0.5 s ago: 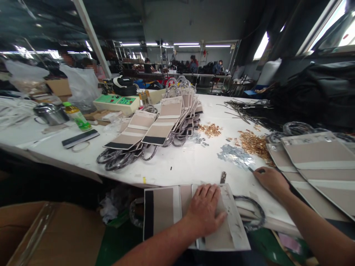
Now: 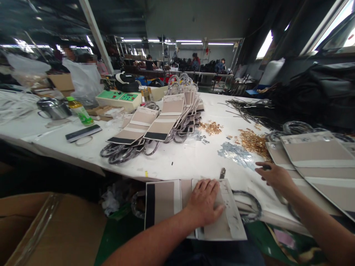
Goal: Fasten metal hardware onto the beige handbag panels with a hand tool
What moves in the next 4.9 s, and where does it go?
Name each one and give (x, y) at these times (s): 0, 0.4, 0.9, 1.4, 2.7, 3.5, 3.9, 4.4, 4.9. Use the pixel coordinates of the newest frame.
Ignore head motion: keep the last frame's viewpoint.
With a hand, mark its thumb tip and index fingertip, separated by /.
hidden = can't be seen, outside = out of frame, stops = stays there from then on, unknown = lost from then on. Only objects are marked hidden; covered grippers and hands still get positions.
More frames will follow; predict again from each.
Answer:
beige and burgundy handbag panel: (191, 209) (193, 209) (192, 211) (192, 209) (194, 208) (193, 208) (188, 196) (190, 204) (195, 206)
metal hand tool with dark handle: (267, 168) (238, 180) (230, 180) (229, 180) (233, 178) (233, 171) (212, 139) (212, 142) (247, 185)
small silver backing plate: (238, 173) (224, 181) (221, 182) (221, 183) (224, 184) hidden hidden hidden hidden
left hand: (226, 207)/(220, 183) (226, 207)/(220, 182) (226, 206)/(222, 183) (222, 188)/(218, 186) (223, 186)/(222, 185) (222, 188)/(223, 187) (222, 190)/(220, 189) (221, 190)/(222, 189) (224, 187)/(224, 186)
right hand: (257, 168)/(256, 166) (229, 186)/(227, 186) (226, 185)/(222, 185) (226, 184)/(222, 185) (228, 183)/(226, 186) (225, 174)/(225, 177) (208, 141)/(208, 140) (210, 145)/(209, 144) (231, 187)/(234, 187)

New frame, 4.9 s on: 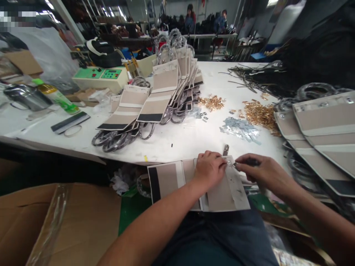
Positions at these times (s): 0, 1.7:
metal hand tool with dark handle: (252, 162) (261, 172)
right hand: (236, 165)/(237, 165) (267, 147)/(272, 158)

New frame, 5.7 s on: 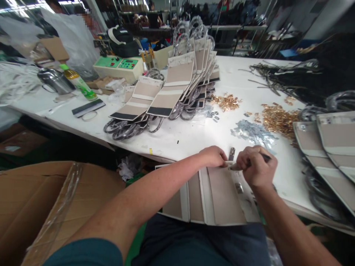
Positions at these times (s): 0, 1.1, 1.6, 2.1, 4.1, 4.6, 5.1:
beige and burgundy handbag panel: (202, 194) (204, 189) (202, 189) (203, 190) (208, 191) (220, 224) (235, 234)
metal hand tool with dark handle: hidden (261, 186) (259, 183) (254, 180) hidden (343, 223) (323, 241)
left hand: (227, 168)/(226, 164) (226, 223)/(242, 198) (228, 223)/(242, 193) (227, 222)/(240, 194) (209, 188)/(215, 169) (174, 206)/(191, 181) (225, 229)/(208, 174)

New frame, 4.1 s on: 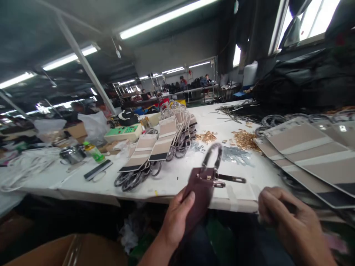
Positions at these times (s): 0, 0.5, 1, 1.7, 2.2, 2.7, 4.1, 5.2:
beige and burgundy handbag panel: (199, 198) (205, 211) (208, 208) (217, 205) (224, 202) (244, 225) (245, 211) (243, 211)
metal hand tool with dark handle: hidden (251, 186) (253, 201) (226, 209) hidden hidden (223, 190) (211, 186)
left hand: (196, 194)/(201, 184) (178, 206)/(187, 194) (190, 191)/(190, 181) unknown

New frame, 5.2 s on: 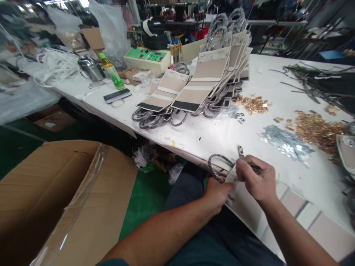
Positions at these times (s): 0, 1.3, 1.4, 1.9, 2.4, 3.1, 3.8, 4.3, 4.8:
beige and burgundy handbag panel: (280, 211) (293, 227) (306, 229) (293, 221) (291, 213) (288, 213) (281, 212) (280, 214) (283, 207)
metal hand tool with dark handle: (254, 169) (255, 173) (255, 172) (252, 179) (252, 178) (245, 177) (304, 159) (307, 160) (308, 156)
left hand: (238, 185)/(236, 185) (225, 177)/(216, 157) (232, 179)/(232, 156) (245, 186)/(245, 163) (244, 184)/(245, 161) (240, 180)/(245, 161) (237, 183)/(242, 161) (238, 176)/(243, 162) (237, 175)/(242, 161)
right hand: (237, 160)/(242, 175) (253, 168)/(248, 168) (253, 168)/(248, 168) (253, 176)/(249, 168) (251, 173)/(246, 170) (246, 179)/(242, 166) (297, 157)/(297, 159) (299, 159)/(297, 161) (300, 156)/(299, 160)

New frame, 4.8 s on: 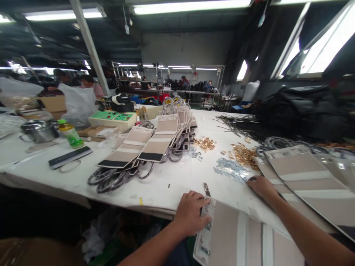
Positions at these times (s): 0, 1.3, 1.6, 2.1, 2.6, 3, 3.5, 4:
beige and burgundy handbag panel: (254, 242) (256, 265) outside outside outside outside (257, 263) (257, 256)
metal hand tool with dark handle: (253, 179) (225, 200) (222, 200) (222, 199) (226, 203) (226, 204) (236, 201) (227, 195)
left hand: (211, 220)/(212, 201) (215, 222)/(213, 202) (212, 212)/(213, 201) (211, 204)/(212, 200) (211, 205)/(211, 202) (213, 211)/(215, 205) (214, 206)/(215, 203) (215, 205)/(215, 202)
right hand: (249, 181)/(250, 184) (218, 207)/(216, 209) (219, 208)/(216, 209) (218, 206)/(215, 207) (222, 208)/(219, 208) (222, 209)/(219, 210) (235, 179)/(240, 193) (232, 178)/(238, 191)

